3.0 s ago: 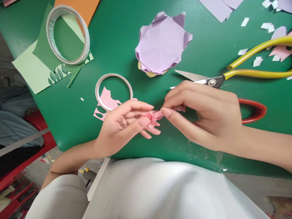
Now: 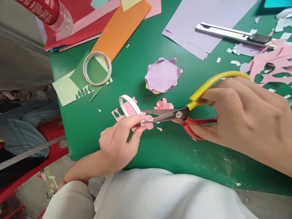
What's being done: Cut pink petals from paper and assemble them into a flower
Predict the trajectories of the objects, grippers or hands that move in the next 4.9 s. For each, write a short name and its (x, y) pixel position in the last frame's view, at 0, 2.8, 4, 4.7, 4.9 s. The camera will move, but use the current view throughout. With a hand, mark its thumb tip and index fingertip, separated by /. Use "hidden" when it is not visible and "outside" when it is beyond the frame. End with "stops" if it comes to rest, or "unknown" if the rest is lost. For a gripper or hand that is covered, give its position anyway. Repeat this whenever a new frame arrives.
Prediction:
scissors with yellow and red handles: (188, 111) hidden (212, 93) stops
thin white tape roll: (131, 109) (122, 103) (124, 106) stops
pink paper petal: (182, 116) (182, 116) (177, 123) (168, 139) (167, 138)
left hand: (142, 122)/(146, 118) (140, 116)/(147, 106) (159, 131)/(165, 135) (164, 137)/(167, 140) (164, 137)/(166, 139)

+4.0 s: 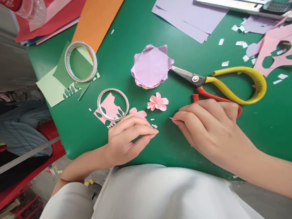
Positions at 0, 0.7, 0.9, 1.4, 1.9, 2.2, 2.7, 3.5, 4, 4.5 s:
pink paper petal: (172, 119) (162, 137) (161, 137) (161, 136) (159, 141) (160, 140) (162, 138) (160, 141) (163, 139) (165, 138)
left hand: (152, 129)/(157, 134) (158, 135)/(160, 139) (158, 135)/(160, 138) (158, 135)/(159, 137) (156, 139)/(155, 139) (156, 137)/(157, 144) (151, 138)/(153, 143) (153, 137)/(154, 145) stops
right hand: (179, 116)/(178, 121) (165, 133)/(162, 137) (165, 134)/(162, 137) (163, 134)/(160, 139) (162, 137)/(160, 143) (162, 136)/(162, 143) (165, 135)/(165, 141) (163, 137)/(161, 144) (166, 135)/(164, 141) (167, 134)/(165, 140)

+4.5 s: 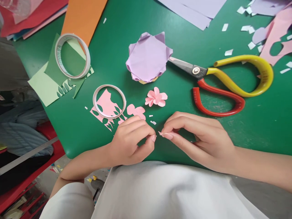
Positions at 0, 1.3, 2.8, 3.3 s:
pink paper petal: (163, 134) (162, 147) (161, 140) (162, 135)
left hand: (153, 133)/(153, 140) (166, 142)/(159, 140) (164, 139)/(158, 139) (160, 135)/(153, 132)
right hand: (166, 131)/(164, 137) (161, 144)/(166, 149) (164, 136)/(161, 141) (170, 131)/(166, 139)

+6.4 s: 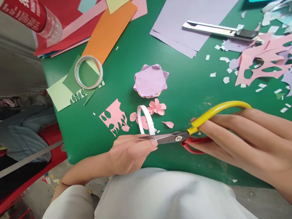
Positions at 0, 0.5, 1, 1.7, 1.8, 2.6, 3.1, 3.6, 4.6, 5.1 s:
scissors with yellow and red handles: (188, 134) (191, 134) (194, 118) (199, 91) (202, 92) stops
thin white tape roll: (146, 122) (146, 122) (114, 103) (116, 100) stops
pink paper petal: (168, 124) (168, 124) (168, 124) (168, 124) (168, 124) (160, 138) (159, 137) (160, 138) (158, 137) (159, 139)
left hand: (155, 143)/(154, 146) (147, 144)/(148, 154) (129, 120)/(132, 126) (147, 138)/(151, 141) (149, 141)/(153, 144) (158, 141)/(159, 143) (158, 139)/(158, 140) (159, 141)/(154, 134) (156, 137)/(155, 140) (157, 138)/(154, 143)
right hand: (190, 140)/(203, 125) (203, 123)/(212, 116) unknown

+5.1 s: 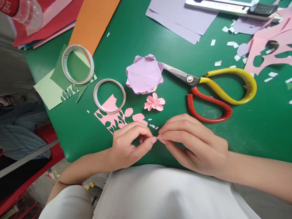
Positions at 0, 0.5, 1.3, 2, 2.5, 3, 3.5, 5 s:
right hand: (162, 135)/(158, 143) (163, 135)/(158, 143) (161, 134)/(158, 140) (160, 134)/(159, 138) (157, 138)/(158, 138) (158, 135)/(157, 137) (159, 137)/(159, 142) (158, 135)/(159, 140)

